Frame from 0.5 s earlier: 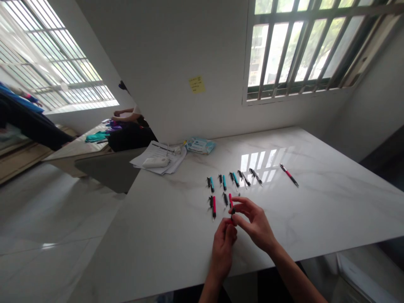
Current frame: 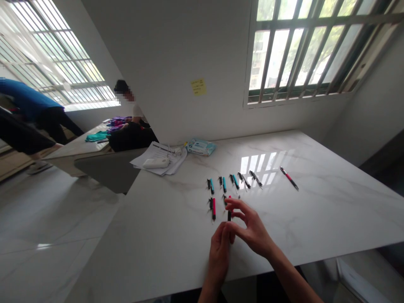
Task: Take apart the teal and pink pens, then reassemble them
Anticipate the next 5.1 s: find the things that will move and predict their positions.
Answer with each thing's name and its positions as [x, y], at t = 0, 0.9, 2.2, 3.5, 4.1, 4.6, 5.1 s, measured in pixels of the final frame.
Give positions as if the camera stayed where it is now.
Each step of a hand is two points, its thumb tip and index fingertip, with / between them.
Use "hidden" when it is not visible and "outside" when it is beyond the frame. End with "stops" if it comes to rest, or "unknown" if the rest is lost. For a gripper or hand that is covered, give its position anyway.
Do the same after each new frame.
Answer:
pink pen barrel with black grip: [229, 225] [233, 226] [234, 225] [232, 221] [225, 223] [227, 203] [236, 197]
black pen top with clip: [230, 215] [249, 193] [240, 196] [242, 199] stops
thin pen refill: hidden hidden hidden [230, 212] [244, 223] [252, 218] [246, 210]
left hand: [227, 226]/[233, 236] [234, 226]/[237, 226] [234, 226]/[237, 226] [235, 224]/[238, 226] [238, 217]/[234, 212] [237, 199]/[233, 199] [235, 198]/[236, 195]
right hand: [229, 220]/[225, 201] [244, 194]/[242, 189] [237, 195]/[235, 195] [235, 218]/[232, 216] [241, 218]/[237, 218] [245, 210]/[243, 205] [251, 200]/[247, 200]

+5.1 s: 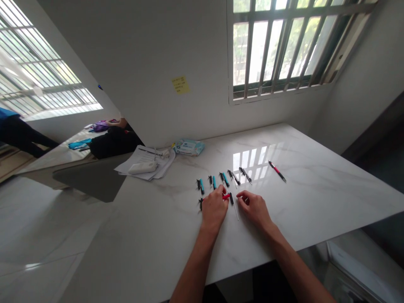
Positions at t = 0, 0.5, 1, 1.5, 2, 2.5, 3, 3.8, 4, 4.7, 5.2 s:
pink pen barrel with black grip: [225, 197] [225, 197] [225, 193] [225, 211] [229, 208] [232, 205] [248, 201] [238, 205] [238, 205] [237, 203] [235, 203]
left hand: [224, 198]/[225, 195] [224, 198]/[226, 196] [227, 193]/[232, 193] [222, 205]/[219, 198] [220, 213]/[217, 208] [225, 216]/[221, 213] [224, 221]/[223, 221] [228, 230]/[231, 225] [231, 231]/[235, 222] [232, 231]/[239, 223] [232, 232]/[238, 225]
right hand: [240, 198]/[237, 199] [239, 199]/[236, 200] [236, 199]/[235, 200] [226, 216]/[228, 214] [233, 208]/[233, 205] [235, 203]/[234, 199] [248, 203]/[252, 204] [243, 205]/[242, 209] [241, 210]/[241, 206] [243, 206]/[240, 205] [242, 201]/[236, 198]

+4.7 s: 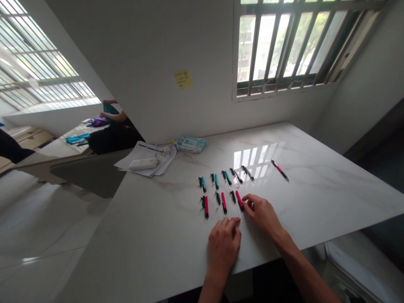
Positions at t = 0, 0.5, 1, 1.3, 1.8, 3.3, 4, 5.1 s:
pink pen barrel with black grip: [282, 172] [282, 172] [282, 172] [282, 172] [282, 172] [282, 174] [243, 209] [232, 217]
left hand: [235, 228]/[241, 221] [235, 229]/[241, 222] [234, 230]/[241, 225] [235, 230]/[241, 226] [235, 230]/[241, 226] [234, 229]/[240, 225] [239, 220]/[239, 210] [236, 219]/[238, 212]
right hand: [246, 204]/[243, 202] [245, 199]/[239, 195] [238, 185]/[232, 184] [240, 186]/[234, 184] [241, 188]/[237, 186] [284, 180]/[288, 179] [244, 206]/[243, 212] [241, 213]/[239, 201]

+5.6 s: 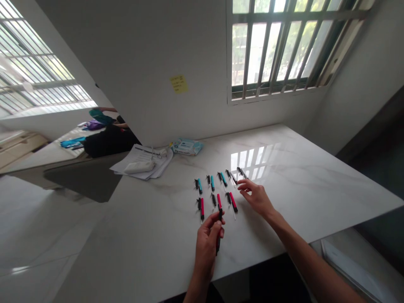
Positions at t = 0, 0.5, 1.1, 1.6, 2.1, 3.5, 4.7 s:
black pen top with clip: [218, 244] [221, 230] [224, 214] [221, 212] [220, 211] [220, 204] [240, 188]
left hand: [221, 219]/[223, 212] [218, 219]/[218, 209] [223, 222]/[228, 235] [220, 220]/[226, 232] [220, 220]/[225, 231] [218, 220]/[228, 228] [216, 226]/[226, 229]
right hand: [240, 190]/[236, 184] [235, 197]/[235, 194] [222, 211]/[231, 217] [223, 213]/[222, 192] [222, 214]/[219, 194] [221, 208]/[218, 194] [239, 190]/[237, 184]

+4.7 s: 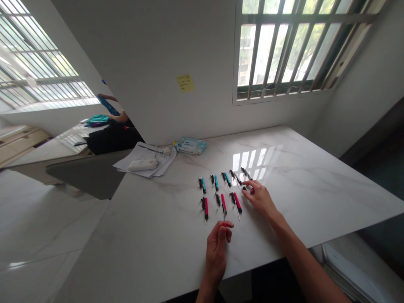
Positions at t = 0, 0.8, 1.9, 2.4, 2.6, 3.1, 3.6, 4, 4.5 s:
pink pen barrel with black grip: [227, 225] [227, 224] [222, 216] [237, 200] [239, 198] [244, 191] [246, 193] [239, 203] [240, 212]
thin pen refill: hidden hidden [243, 225] [257, 192] [256, 206] stops
left hand: [223, 225]/[232, 229] [223, 225]/[232, 227] [238, 209]/[235, 207] [244, 199]/[244, 201] [244, 197]/[245, 197] [245, 193]/[242, 191] [253, 193]/[255, 196] [243, 202]/[252, 199] [235, 210]/[232, 204]
right hand: [245, 190]/[242, 185] [243, 190]/[240, 189] [239, 221]/[235, 221] [257, 195]/[254, 190] [254, 194]/[251, 193] [255, 195]/[251, 196] [256, 194]/[252, 195] [247, 221]/[250, 219] [247, 218]/[244, 216]

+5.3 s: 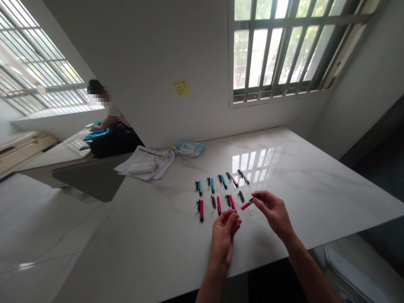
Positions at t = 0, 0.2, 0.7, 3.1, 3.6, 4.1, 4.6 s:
pink pen barrel with black grip: [250, 202] [259, 191] [249, 200] stops
left hand: [237, 214]/[234, 212] [235, 220]/[233, 220] [240, 229]/[241, 230] unknown
right hand: [254, 199]/[252, 196] [264, 194]/[262, 190] [253, 205]/[249, 203] [249, 206]/[244, 202] [247, 205]/[240, 202] [247, 205]/[240, 203] [245, 205]/[242, 205]

